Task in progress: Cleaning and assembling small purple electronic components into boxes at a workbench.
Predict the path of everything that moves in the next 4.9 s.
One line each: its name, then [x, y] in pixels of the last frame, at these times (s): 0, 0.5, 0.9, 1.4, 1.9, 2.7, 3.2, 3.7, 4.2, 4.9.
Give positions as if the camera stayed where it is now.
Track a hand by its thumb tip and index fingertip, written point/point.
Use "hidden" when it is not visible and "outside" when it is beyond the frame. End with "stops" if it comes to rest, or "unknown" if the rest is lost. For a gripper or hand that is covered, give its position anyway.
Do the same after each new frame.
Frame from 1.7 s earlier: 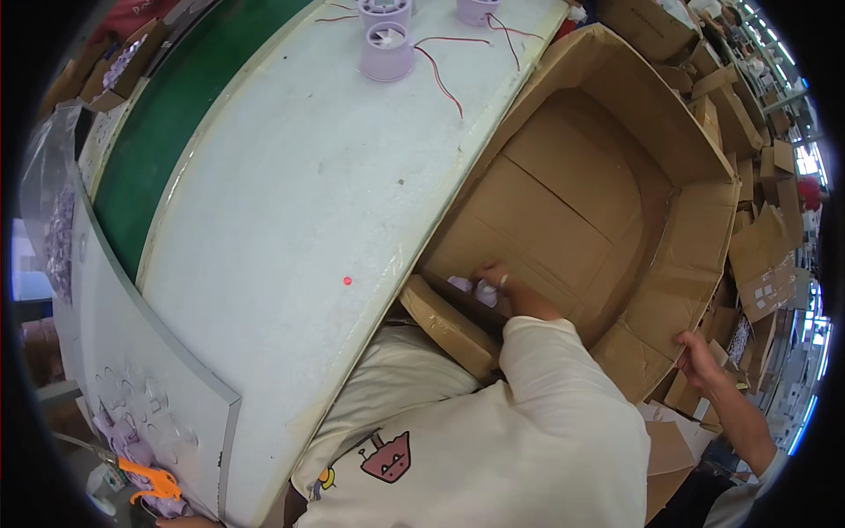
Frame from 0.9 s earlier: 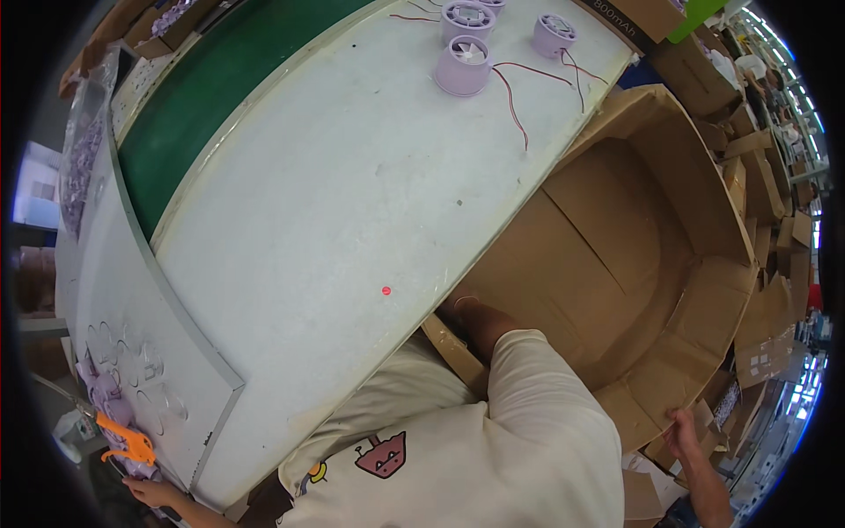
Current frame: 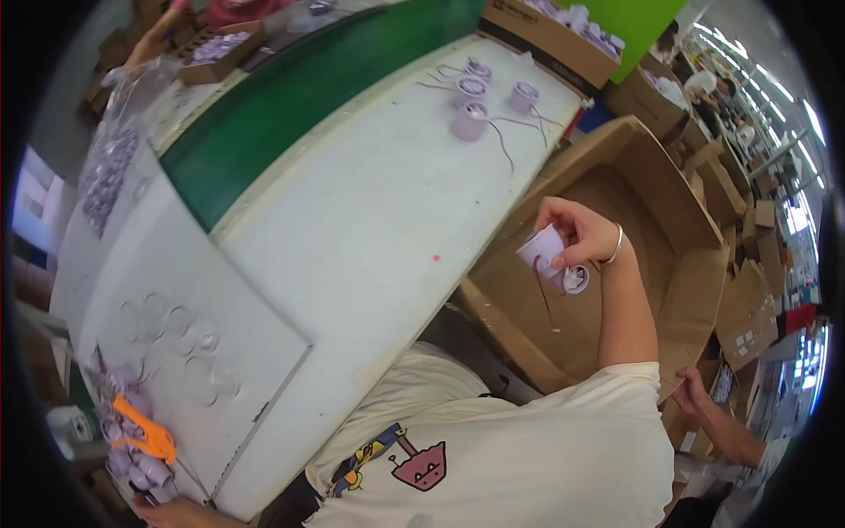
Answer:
orange air blow gun: [148, 433] [148, 433] [148, 433] [167, 412] [217, 512] [217, 523] outside [191, 500] [127, 412] [175, 517]
purple housing with wires: [570, 277] [409, 476] outside outside outside outside outside outside [188, 498] [176, 478]
purple housing with wires: [541, 249] outside outside [268, 511] [270, 509] outside outside [269, 510] [174, 466] hidden
left hand: [137, 499]/[129, 492] outside/[207, 523] outside outside outside outside outside outside [159, 490]/[156, 494] [224, 524]/outside
right hand: [551, 271]/[542, 235] outside outside [140, 396]/[133, 412] [195, 512]/[181, 516] [189, 524]/[181, 527] outside [176, 512]/[162, 515] [123, 413]/[95, 413] [157, 516]/[151, 514]

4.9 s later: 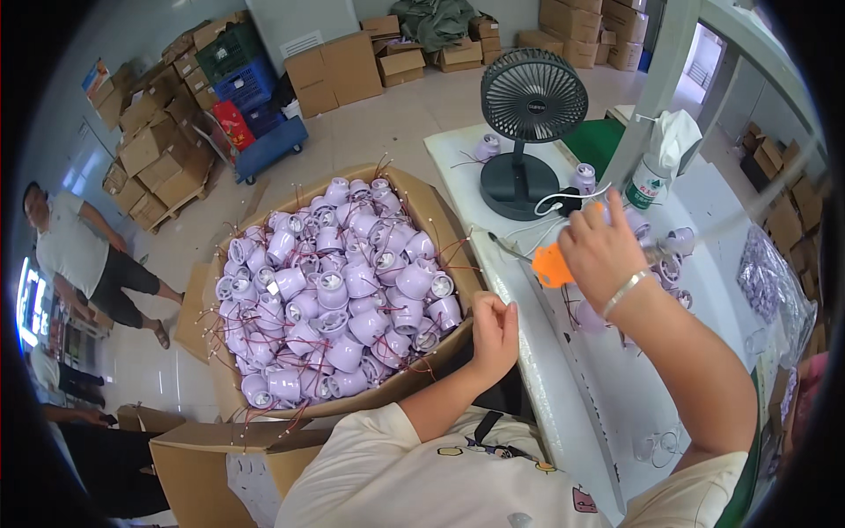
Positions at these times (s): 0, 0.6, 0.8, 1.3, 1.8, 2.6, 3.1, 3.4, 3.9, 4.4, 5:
orange air blow gun: [556, 263] [593, 257] stops
purple housing with wires: [590, 315] [590, 315] [590, 315] [590, 315] [618, 362] [610, 457] [632, 452] [644, 449] [662, 444] [664, 440] [658, 435]
clear plastic cup shell: hidden [667, 448] [667, 448] [667, 448] [667, 448] [667, 448] [667, 448] [652, 443] [688, 366] [677, 400] [653, 421]
left hand: [515, 307]/[504, 307] [458, 300]/[489, 246] [445, 266]/[505, 233] [595, 360]/[590, 302] [606, 372]/[626, 335] [595, 459]/[621, 408] [625, 455]/[636, 448] [629, 450]/[659, 420] [657, 397]/[700, 352] [654, 433]/[695, 381] [648, 420]/[674, 394]
right hand: [582, 257]/[581, 241] [457, 347]/[482, 279] [466, 393]/[471, 316] [577, 408]/[583, 368] [628, 422]/[613, 399] [636, 419]/[616, 427] [636, 474]/[641, 467] [663, 464]/[665, 460] [679, 407]/[679, 398] [675, 414]/[678, 405] [648, 418]/[657, 407]

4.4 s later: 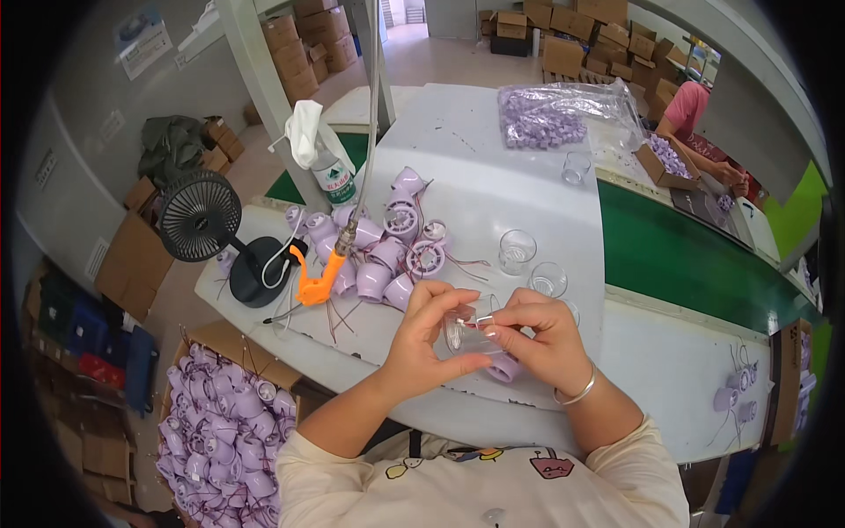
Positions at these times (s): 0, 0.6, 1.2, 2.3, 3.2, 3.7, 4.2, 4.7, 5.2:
purple housing with wires: [504, 364] [488, 365] [472, 366] [442, 368] [437, 371] [432, 368] [430, 361] [631, 220] [632, 242]
purple housing with wires: [401, 292] [401, 292] [401, 292] [401, 292] [401, 292] [401, 292] [401, 292] [412, 295] [415, 347]
clear plastic cup shell: [469, 330] [466, 364] [415, 364] [440, 372] [437, 375] [440, 379] [439, 378] [632, 224] [632, 245]
left hand: [488, 367]/[478, 295] [467, 364]/[474, 321] [369, 365]/[414, 329] [411, 385]/[433, 371] [451, 441]/[427, 321] [419, 331]/[466, 338] [432, 351]/[436, 307] [429, 308]/[399, 275] [419, 343]/[408, 316]
right hand: [489, 336]/[485, 327] [469, 361]/[462, 349] [474, 370]/[447, 341] [470, 376]/[454, 333] [469, 361]/[440, 336] [447, 412]/[452, 332] [454, 426]/[469, 324] [617, 226]/[638, 212] [550, 313]/[553, 284]

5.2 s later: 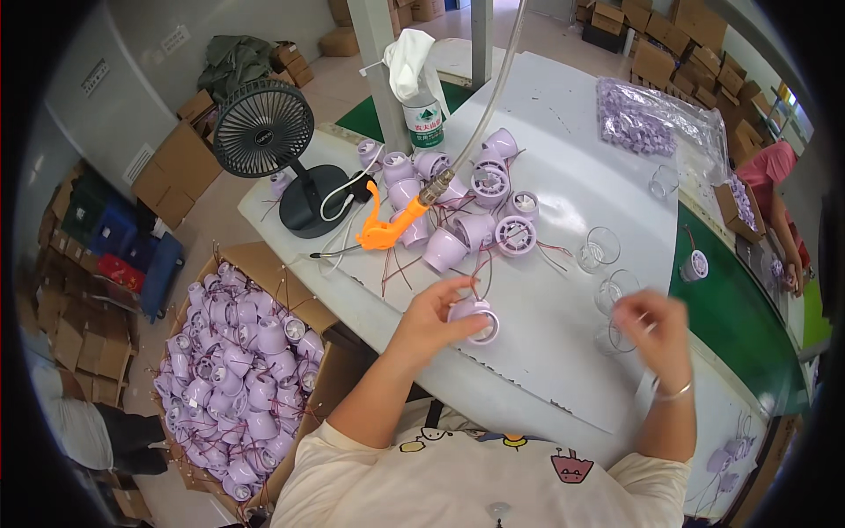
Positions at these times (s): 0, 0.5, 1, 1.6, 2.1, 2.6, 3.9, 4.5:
purple housing with wires: [474, 321] [519, 375] [552, 404] hidden hidden hidden [565, 371] [565, 357]
clear plastic cup shell: [614, 337] [614, 337] [614, 337] [614, 337] [576, 362] [568, 377] [552, 373] [551, 362]
left hand: [481, 318]/[473, 284] [497, 378]/[515, 357] [502, 384]/[499, 391] [607, 360]/[595, 316] [567, 388]/[586, 329] [559, 380]/[582, 342] [505, 371]/[563, 341] [556, 357]/[565, 334]
right hand: [615, 322]/[623, 293] [507, 411]/[513, 327] [534, 426]/[533, 356] [673, 341]/[675, 333] [607, 370]/[604, 364] [567, 382]/[563, 377] [575, 393]/[606, 316] [579, 389]/[595, 304]

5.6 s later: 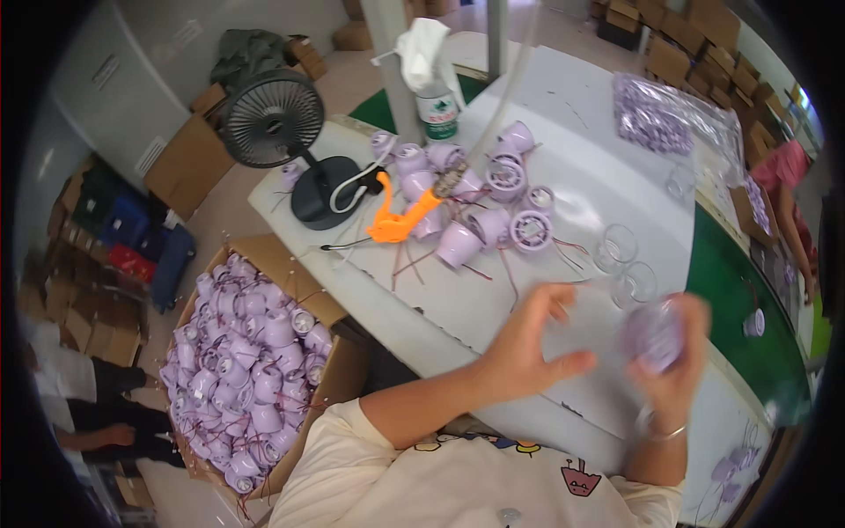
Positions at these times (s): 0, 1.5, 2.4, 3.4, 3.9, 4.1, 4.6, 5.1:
purple housing with wires: [655, 335] [755, 312] stops
purple housing with wires: [458, 244] [610, 379] [662, 353] [592, 411] [593, 395] [610, 372] stops
clear plastic cup shell: [651, 341] [754, 316] stops
clear plastic cup shell: [614, 248] [614, 248] [613, 249] [576, 367] [590, 353] [578, 349] [581, 367] [581, 380]
left hand: [577, 340]/[565, 295] [540, 402]/[571, 365] [609, 271]/[599, 223] [575, 388]/[598, 336] [501, 360]/[571, 321] [483, 361]/[544, 291] [510, 412]/[569, 321] [520, 452]/[560, 353]
right hand: [638, 351]/[679, 293] [587, 407]/[590, 345] [676, 298]/[676, 300] [579, 384]/[570, 379] [586, 395]/[561, 347] [576, 404]/[580, 356] [603, 393]/[584, 326] [589, 406]/[574, 340]

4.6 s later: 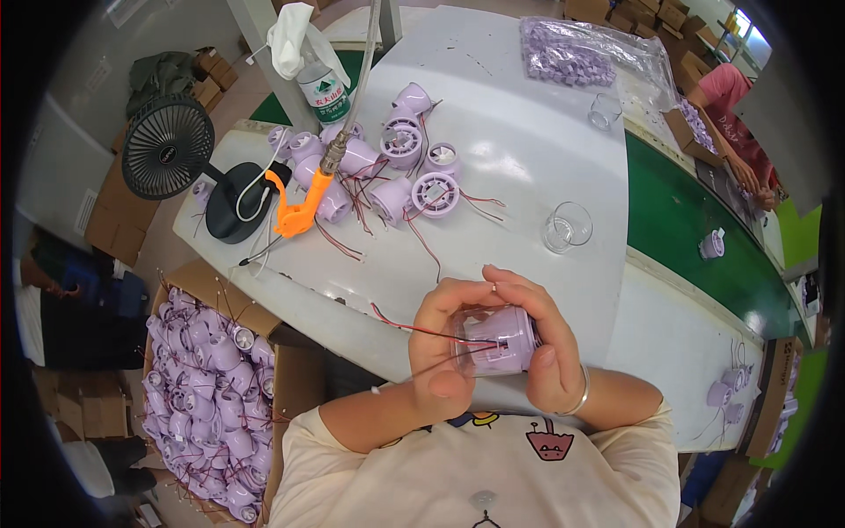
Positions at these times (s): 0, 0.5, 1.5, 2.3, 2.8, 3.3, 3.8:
purple housing with wires: [502, 341] [491, 355] [495, 344] [684, 209] [719, 219] stops
purple housing with wires: [434, 194] [434, 194] [434, 194] [434, 194] [460, 277] [508, 389] [549, 399]
clear plastic cup shell: [481, 342] [482, 357] [488, 355] [681, 212] [717, 222] stops
left hand: [425, 399]/[482, 282] [458, 435]/[475, 322] [466, 296]/[492, 288] [447, 226]/[418, 175] [466, 297]/[442, 237] [502, 386]/[532, 345] [497, 390]/[491, 379]
right hand: [538, 355]/[500, 285] [525, 373]/[489, 302] [478, 377]/[498, 282] [675, 213]/[691, 195] [541, 309]/[551, 221] [501, 419]/[471, 377] [534, 425]/[514, 394]

